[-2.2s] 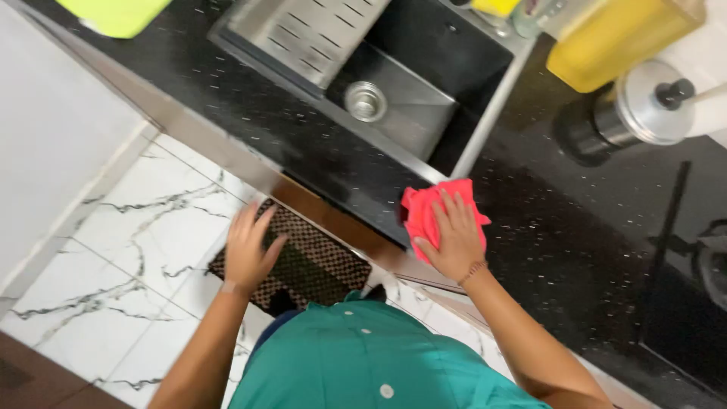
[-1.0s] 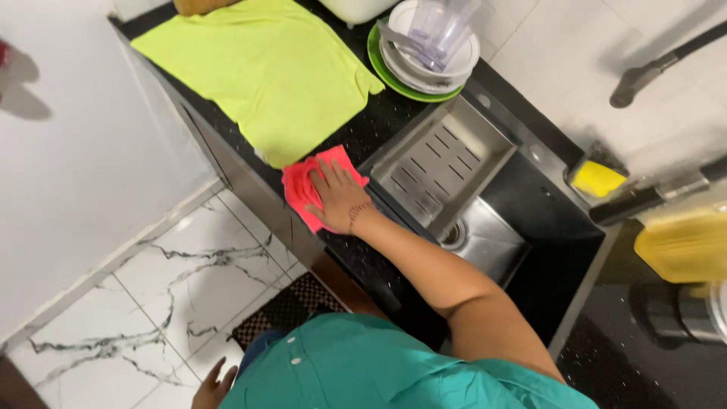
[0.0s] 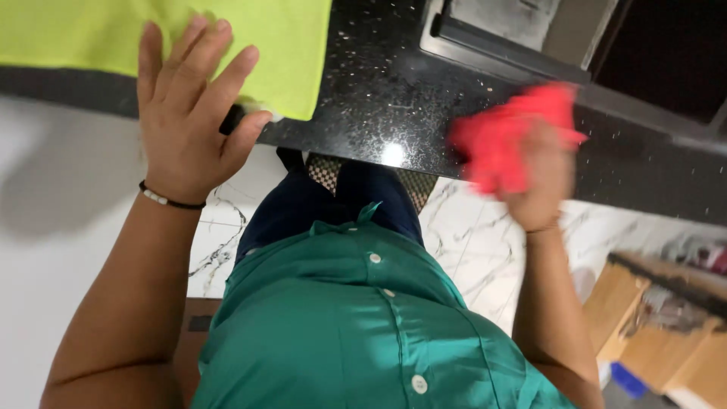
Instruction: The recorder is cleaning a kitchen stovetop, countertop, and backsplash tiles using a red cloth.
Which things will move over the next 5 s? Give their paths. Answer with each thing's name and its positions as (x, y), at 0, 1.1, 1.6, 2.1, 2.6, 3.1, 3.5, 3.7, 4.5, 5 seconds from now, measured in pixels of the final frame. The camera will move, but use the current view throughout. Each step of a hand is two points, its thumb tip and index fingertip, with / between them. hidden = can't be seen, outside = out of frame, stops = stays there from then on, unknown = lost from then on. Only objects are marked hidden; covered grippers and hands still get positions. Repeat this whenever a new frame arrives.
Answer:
red cleaning cloth: (513, 136) (601, 145) (459, 137) (360, 104) outside outside outside outside outside outside
left hand: (269, 111)/(252, 57) (196, 51)/outside unknown
right hand: (504, 165)/(528, 130) (570, 143)/(607, 133) (447, 131)/(472, 113) (355, 119)/(367, 78) outside outside outside outside (470, 129)/(482, 83) (458, 134)/(466, 91)

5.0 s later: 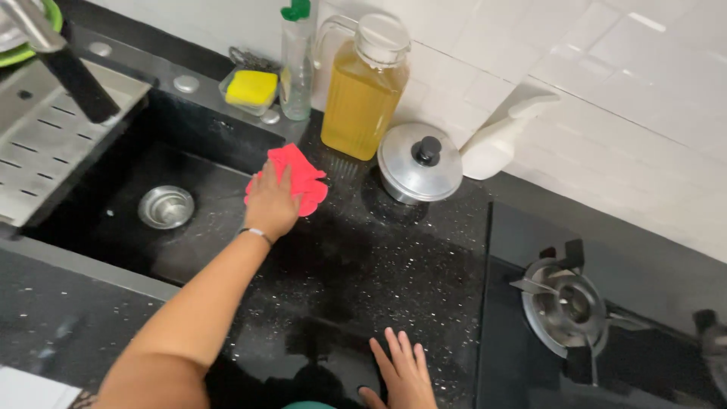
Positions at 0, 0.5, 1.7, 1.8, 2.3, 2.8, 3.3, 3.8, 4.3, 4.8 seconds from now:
red cleaning cloth: (287, 182) (267, 193) (274, 187) (272, 194) (278, 181) (297, 152) (293, 211) (146, 370) (53, 305) outside
left hand: (302, 194)/(285, 162) (282, 202)/(255, 169) (287, 201)/(267, 168) (288, 214)/(267, 180) (290, 204)/(271, 166) (311, 165)/(289, 134) (307, 236)/(301, 205) (149, 399)/(156, 358) (52, 338)/(61, 313) outside
right hand: (362, 393)/(374, 339) (356, 387)/(367, 332) (373, 382)/(381, 334) (374, 383)/(383, 335) (370, 390)/(379, 334) (365, 389)/(377, 335) (372, 382)/(380, 332) (379, 386)/(388, 336) (366, 359)/(388, 326) (344, 370)/(371, 339)

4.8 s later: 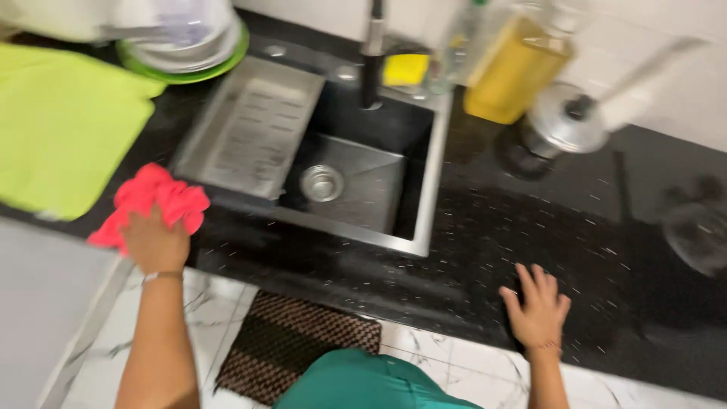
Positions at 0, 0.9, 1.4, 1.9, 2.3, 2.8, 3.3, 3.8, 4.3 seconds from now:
red cleaning cloth: (151, 209) (484, 283) (549, 235) (591, 167) (585, 168) (623, 163) (600, 172) (565, 255) (498, 334)
left hand: (185, 221)/(161, 200) (333, 269)/(326, 234) unknown
right hand: (504, 291)/(521, 267) (492, 290)/(491, 268) (531, 242)/(546, 220) (577, 157)/(587, 143) (589, 162)/(594, 152) (601, 156)/(625, 143) (572, 171)/(590, 151) (553, 260)/(542, 241) (493, 346)/(484, 318)

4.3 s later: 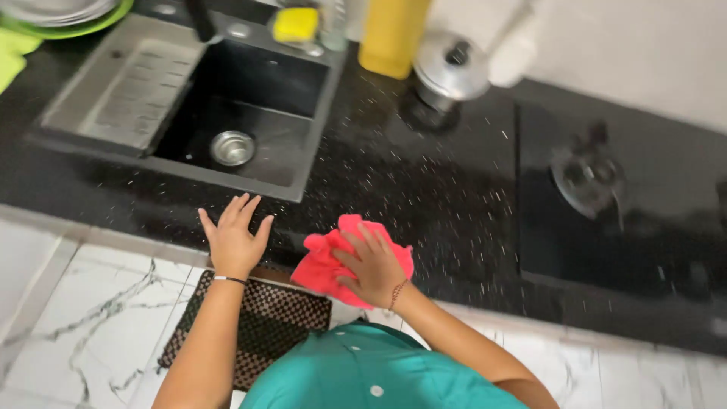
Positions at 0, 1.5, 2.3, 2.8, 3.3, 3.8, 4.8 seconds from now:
red cleaning cloth: (353, 261) (456, 282) (616, 277) (628, 223) (638, 230) (619, 259) (401, 253)
left hand: (270, 220)/(257, 201) (277, 209)/(272, 200) (448, 245)/(423, 216) (405, 246)/(388, 223) (418, 243)/(401, 224) (448, 249)/(423, 228) (436, 235)/(410, 212)
right hand: (347, 273)/(341, 246) (455, 291)/(458, 272) (598, 276)/(612, 256) (609, 216)/(626, 207) (619, 218)/(636, 212) (609, 262)/(613, 246) (550, 280)/(542, 262)

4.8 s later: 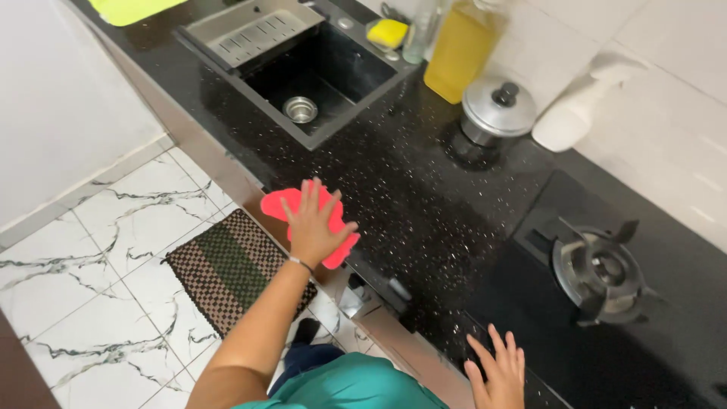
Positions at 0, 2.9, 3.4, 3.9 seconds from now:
red cleaning cloth: (310, 222) (124, 18) (140, 39) (150, 51)
left hand: (355, 228)/(339, 192) (152, 19)/(151, 9) (160, 41)/(163, 32) (165, 59)/(170, 46)

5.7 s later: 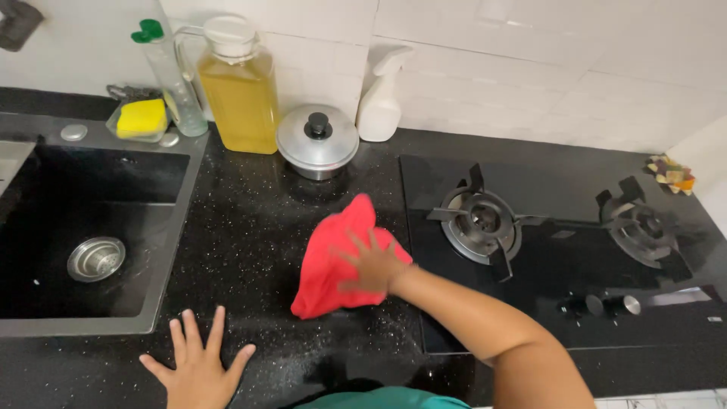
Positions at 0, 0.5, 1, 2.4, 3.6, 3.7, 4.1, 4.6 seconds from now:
red cleaning cloth: (350, 259) (376, 180) (375, 185) (234, 237) (352, 267) (338, 313) (345, 264) (239, 184)
left hand: (249, 343)/(215, 306) (259, 331)/(229, 301) (260, 329)/(232, 294) (247, 331)/(199, 296) (256, 331)/(214, 300) (255, 329)/(212, 300) (329, 319)/(306, 268) (266, 198)/(248, 175)
right hand: (340, 289)/(334, 247) (364, 168)/(379, 145) (364, 176)/(372, 152) (209, 252)/(198, 225) (340, 277)/(329, 255) (319, 316)/(305, 295) (346, 255)/(332, 232) (376, 292)/(375, 260)

